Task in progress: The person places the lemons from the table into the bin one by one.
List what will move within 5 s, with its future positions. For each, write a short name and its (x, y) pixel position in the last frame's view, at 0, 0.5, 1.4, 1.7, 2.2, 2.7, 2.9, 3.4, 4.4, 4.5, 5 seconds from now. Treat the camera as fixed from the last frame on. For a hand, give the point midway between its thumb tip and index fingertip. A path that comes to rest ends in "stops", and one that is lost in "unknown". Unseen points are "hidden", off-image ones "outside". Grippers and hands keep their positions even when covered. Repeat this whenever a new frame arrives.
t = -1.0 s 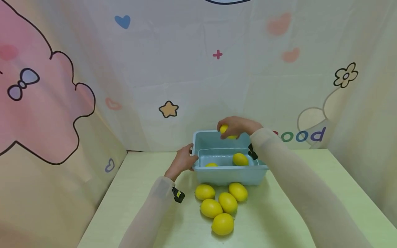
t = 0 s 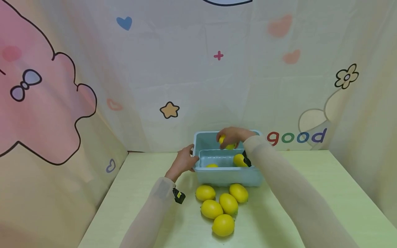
yellow lemon: (228, 143) (228, 146) (231, 165) stops
right hand: (219, 144) (220, 146) (221, 144) (223, 142) (222, 144) (221, 146) (221, 148) (227, 155) (232, 181) (233, 184) (234, 189)

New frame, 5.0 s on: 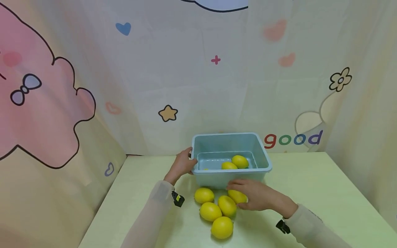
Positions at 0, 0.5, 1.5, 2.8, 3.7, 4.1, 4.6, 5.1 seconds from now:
yellow lemon: (238, 195) (237, 196) (242, 203) (247, 207) (245, 207) (244, 204) (241, 192) (239, 174)
right hand: (232, 192) (233, 194) (235, 202) (240, 206) (238, 206) (237, 202) (234, 192) (232, 175)

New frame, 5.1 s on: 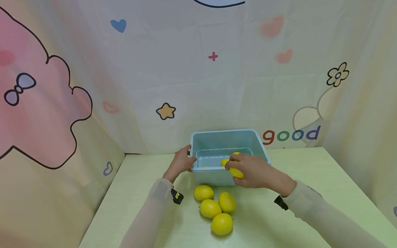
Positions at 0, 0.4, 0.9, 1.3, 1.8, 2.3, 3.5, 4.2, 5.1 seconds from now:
yellow lemon: (238, 171) (235, 161) (231, 149) (229, 141) (225, 135) (221, 133) (221, 139) (221, 141) (219, 157)
right hand: (231, 172) (229, 163) (226, 153) (224, 145) (219, 141) (216, 139) stops

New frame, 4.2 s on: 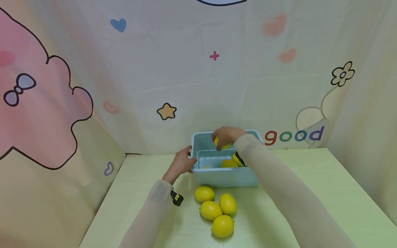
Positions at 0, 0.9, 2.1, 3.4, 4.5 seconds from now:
yellow lemon: (221, 143) (221, 159) stops
right hand: (216, 145) (216, 143) (237, 141) (262, 143) (261, 146)

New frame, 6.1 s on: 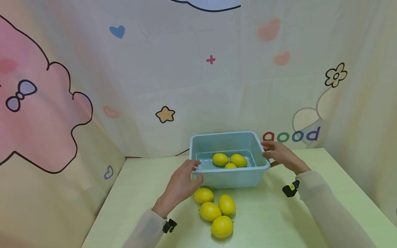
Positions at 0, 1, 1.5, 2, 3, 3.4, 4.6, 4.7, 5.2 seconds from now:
yellow lemon: (222, 227) (222, 227) (222, 227) (223, 229) (220, 235) (221, 236) (219, 227) (218, 223) (216, 196)
left hand: (204, 167) (222, 205) (227, 216) (228, 220) (231, 238) (230, 238) (227, 225) (226, 220) (223, 195)

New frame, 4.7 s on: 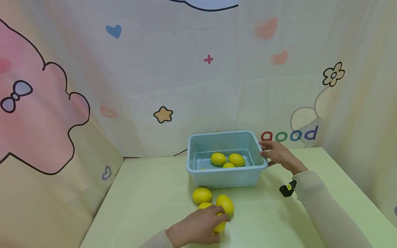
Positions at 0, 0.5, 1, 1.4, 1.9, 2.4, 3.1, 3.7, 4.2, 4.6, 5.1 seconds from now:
yellow lemon: (216, 223) (214, 196) (209, 179) (205, 166) (204, 153) (203, 147) (204, 141) (204, 144) (202, 148) (205, 161) (205, 161)
left hand: (224, 220) (221, 195) (216, 177) (213, 165) (212, 154) (211, 148) (212, 142) stops

